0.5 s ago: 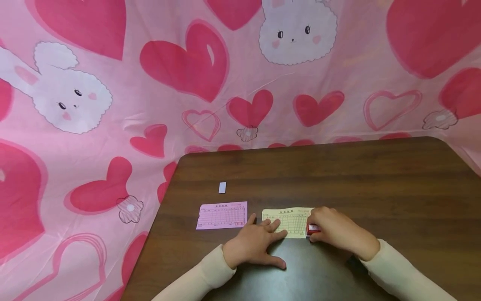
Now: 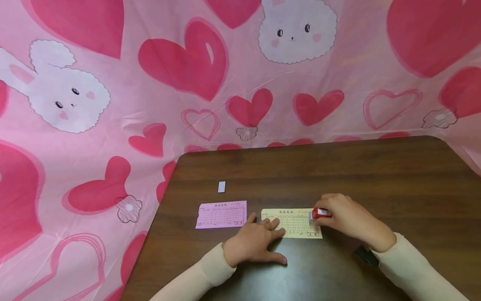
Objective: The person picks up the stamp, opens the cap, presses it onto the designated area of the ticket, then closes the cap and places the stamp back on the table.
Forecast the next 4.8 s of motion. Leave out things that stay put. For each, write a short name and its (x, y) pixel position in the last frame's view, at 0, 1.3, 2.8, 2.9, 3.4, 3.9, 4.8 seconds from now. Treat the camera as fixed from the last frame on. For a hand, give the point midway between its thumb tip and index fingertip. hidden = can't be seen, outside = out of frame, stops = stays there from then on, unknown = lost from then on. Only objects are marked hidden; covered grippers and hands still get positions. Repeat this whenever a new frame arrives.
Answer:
red-handled stamp: (320, 214) (330, 199) (332, 197) (332, 197) (332, 197) (330, 197) (317, 196)
small white stamp cap: (222, 186) (222, 186) hidden (225, 188) (226, 189) (235, 179) (264, 177)
left hand: (286, 251) (285, 212) (227, 187) (227, 189) (229, 189) (238, 177) (265, 175)
right hand: (314, 223) (326, 204) (328, 203) (328, 203) (328, 203) (327, 203) (316, 200)

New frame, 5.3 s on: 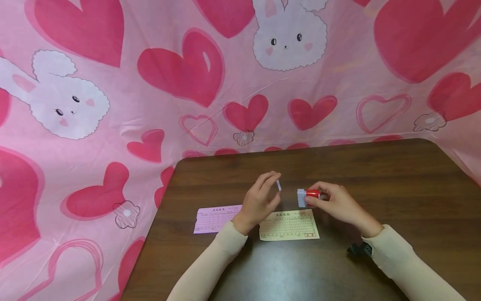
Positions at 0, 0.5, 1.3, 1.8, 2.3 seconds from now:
red-handled stamp: (309, 196) (308, 195) (309, 197) (309, 198) (322, 200)
small white stamp cap: (279, 185) (294, 196) (298, 200) (299, 203) (314, 204)
left hand: (281, 184) (296, 195) (302, 202) (302, 206) (273, 195)
right hand: (308, 200) (306, 199) (306, 199) (307, 201) (322, 207)

